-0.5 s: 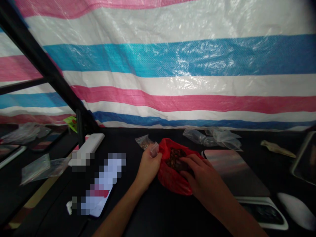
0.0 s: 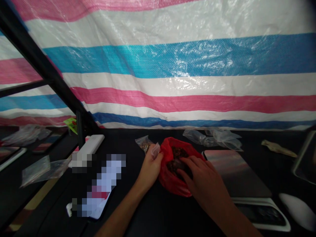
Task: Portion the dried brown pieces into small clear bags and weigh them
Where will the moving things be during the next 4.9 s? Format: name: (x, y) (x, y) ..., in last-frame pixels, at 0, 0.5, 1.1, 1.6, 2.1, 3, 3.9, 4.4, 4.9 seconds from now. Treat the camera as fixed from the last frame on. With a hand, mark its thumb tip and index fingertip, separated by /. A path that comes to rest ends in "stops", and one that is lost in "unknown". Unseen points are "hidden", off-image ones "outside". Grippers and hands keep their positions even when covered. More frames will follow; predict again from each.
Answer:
red plastic bag of dried brown pieces: (178, 166) (180, 167) (187, 165) (187, 165) (187, 165) (187, 165) (178, 172) (176, 174) (181, 179)
small clear zip bag: (155, 151) (159, 157) (168, 167) (170, 174) (167, 163) (168, 162) (155, 155) (156, 156) (166, 162)
small clear plastic scoop cup: (178, 165) (188, 151) (174, 166) (176, 174) (190, 152) (184, 161) (181, 166) (179, 171) (180, 164)
left hand: (165, 150)/(164, 150) (164, 154)/(165, 149) (176, 168)/(175, 162) (186, 179)/(177, 171) (176, 162)/(171, 163) (175, 165)/(170, 162) (167, 157)/(166, 157) (166, 153)/(164, 155) (168, 161)/(169, 160)
right hand: (182, 169)/(180, 161) (189, 157)/(189, 147) (184, 170)/(171, 160) (179, 177)/(175, 167) (196, 157)/(190, 149) (192, 164)/(183, 155) (190, 172)/(179, 163) (183, 178)/(173, 169) (184, 169)/(177, 157)

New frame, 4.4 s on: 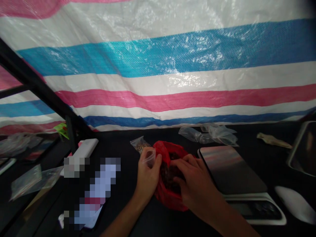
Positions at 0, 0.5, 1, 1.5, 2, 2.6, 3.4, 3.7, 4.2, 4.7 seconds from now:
red plastic bag of dried brown pieces: (171, 175) (176, 180) (176, 180) (176, 180) (176, 180) (176, 178) (182, 164) (181, 164) stops
small clear zip bag: (150, 158) (161, 163) (164, 171) (165, 169) (165, 168) (161, 162) (156, 162) (157, 158) (148, 156) (149, 158)
small clear plastic scoop cup: (175, 171) (174, 164) (169, 172) (169, 170) (169, 169) (183, 160) (187, 156) (188, 164) (188, 165) (183, 165)
left hand: (160, 154)/(158, 156) (162, 162)/(164, 160) (165, 171)/(168, 166) (167, 169)/(168, 164) (165, 169)/(167, 165) (160, 163)/(161, 164) (162, 159)/(158, 157) (163, 162)/(157, 155) (158, 154)/(154, 152) (161, 152)/(160, 153)
right hand: (179, 178)/(168, 170) (178, 169)/(171, 158) (176, 177)/(166, 170) (172, 174)/(168, 165) (173, 174)/(167, 166) (192, 164)/(179, 157) (197, 161)/(183, 154) (193, 165)/(184, 160) (195, 166)/(184, 161) (188, 168)/(178, 162)

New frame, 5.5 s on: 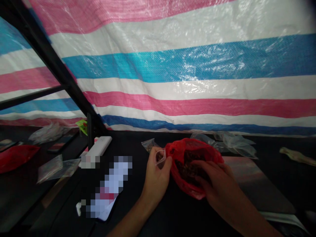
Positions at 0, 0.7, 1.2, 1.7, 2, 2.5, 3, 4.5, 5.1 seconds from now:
small clear zip bag: (160, 157) (176, 171) (178, 173) (177, 171) (174, 169) (174, 168) (163, 160) (169, 165) (178, 174)
small clear plastic scoop cup: (196, 170) (181, 169) (185, 174) (189, 169) (200, 167) (192, 168) (197, 173) (190, 163) (184, 174)
left hand: (172, 155)/(167, 157) (180, 173)/(182, 164) (181, 178)/(186, 167) (181, 173)/(184, 167) (176, 164)/(176, 166) (182, 170)/(179, 168) (166, 162)/(165, 160) (170, 160)/(171, 164) (185, 176)/(183, 172)
right hand: (200, 173)/(190, 166) (190, 175)/(185, 163) (193, 180)/(183, 163) (196, 175)/(190, 164) (212, 167)/(198, 161) (200, 171)/(190, 164) (200, 177)/(193, 169) (197, 169)/(190, 159) (190, 180)/(183, 165)

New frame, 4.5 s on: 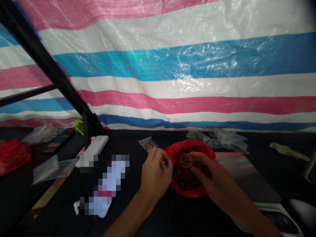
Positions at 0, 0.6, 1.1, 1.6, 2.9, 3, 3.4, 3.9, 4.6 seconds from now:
small clear zip bag: (165, 163) (175, 172) (174, 172) (172, 171) (175, 180) (180, 182) (180, 178) (181, 174) (178, 172)
small clear plastic scoop cup: (186, 161) (180, 171) (181, 169) (193, 162) (194, 161) (193, 161) (194, 162) stops
left hand: (167, 158)/(168, 162) (181, 173)/(179, 169) (181, 172)/(178, 168) (173, 165)/(175, 167) (178, 174)/(178, 172) (179, 177)/(184, 174) (182, 182)/(182, 169) (177, 176)/(184, 168) (173, 172)/(176, 168)
right hand: (193, 166)/(186, 157) (186, 177)/(179, 163) (188, 174)/(183, 162) (195, 165)/(190, 153) (200, 162)/(193, 161) (200, 163)/(193, 161) (188, 181)/(183, 173) (203, 183)/(194, 186) (171, 203)/(163, 203)

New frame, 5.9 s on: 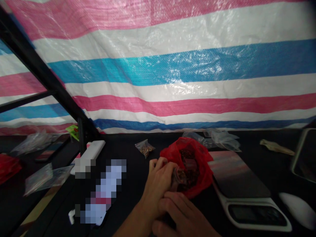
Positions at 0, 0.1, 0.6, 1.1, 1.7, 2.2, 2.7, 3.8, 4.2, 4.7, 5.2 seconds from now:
small clear zip bag: (178, 176) (177, 175) (172, 168) (178, 167) (176, 160) (227, 149) (230, 168) (229, 166) (201, 164) (196, 165) (215, 158)
left hand: (171, 176)/(179, 172) (169, 173)/(178, 171) (176, 171)/(173, 157) (185, 177)/(173, 154) (175, 168)/(180, 154) (172, 168)/(173, 153) (158, 159)/(161, 154) (154, 158)/(156, 154) (171, 173)/(178, 165) (165, 166)/(172, 160) (178, 181)/(184, 175)
right hand: (157, 217)/(157, 215) (158, 212)/(158, 216) (188, 189)/(181, 181) (191, 169)/(194, 159) (181, 174)/(181, 155) (218, 151)/(220, 138) (227, 171)/(220, 147) (226, 169)/(219, 155) (199, 166)/(193, 161) (192, 167)/(185, 158) (207, 159)/(201, 147)

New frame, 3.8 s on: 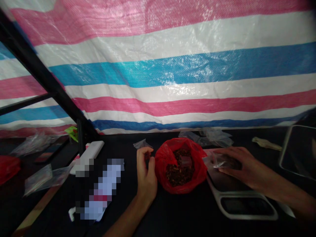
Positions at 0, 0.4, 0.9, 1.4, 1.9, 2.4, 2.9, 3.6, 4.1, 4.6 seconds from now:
red plastic bag of dried brown pieces: (180, 165) (180, 165) (179, 166) (181, 165) (181, 162) (178, 156) (183, 171) stops
small clear zip bag: (222, 161) (195, 160) (191, 162) (208, 154) (221, 157) (219, 156) (223, 158) (196, 154) (181, 156) (223, 156)
left hand: (151, 156)/(153, 152) (168, 170)/(174, 161) (162, 163)/(168, 157) (174, 177)/(179, 170) (178, 181)/(185, 179) (174, 172)/(179, 166) (181, 196)/(189, 176) (169, 165)/(174, 155) (168, 168)/(172, 152) (168, 161)/(174, 156)
right hand: (219, 164)/(213, 152) (194, 162)/(188, 157) (187, 163)/(180, 155) (200, 155)/(195, 144) (222, 163)/(216, 142) (221, 159)/(214, 144) (217, 165)/(211, 146) (192, 156)/(182, 138) (182, 156)/(166, 144) (216, 160)/(207, 142)

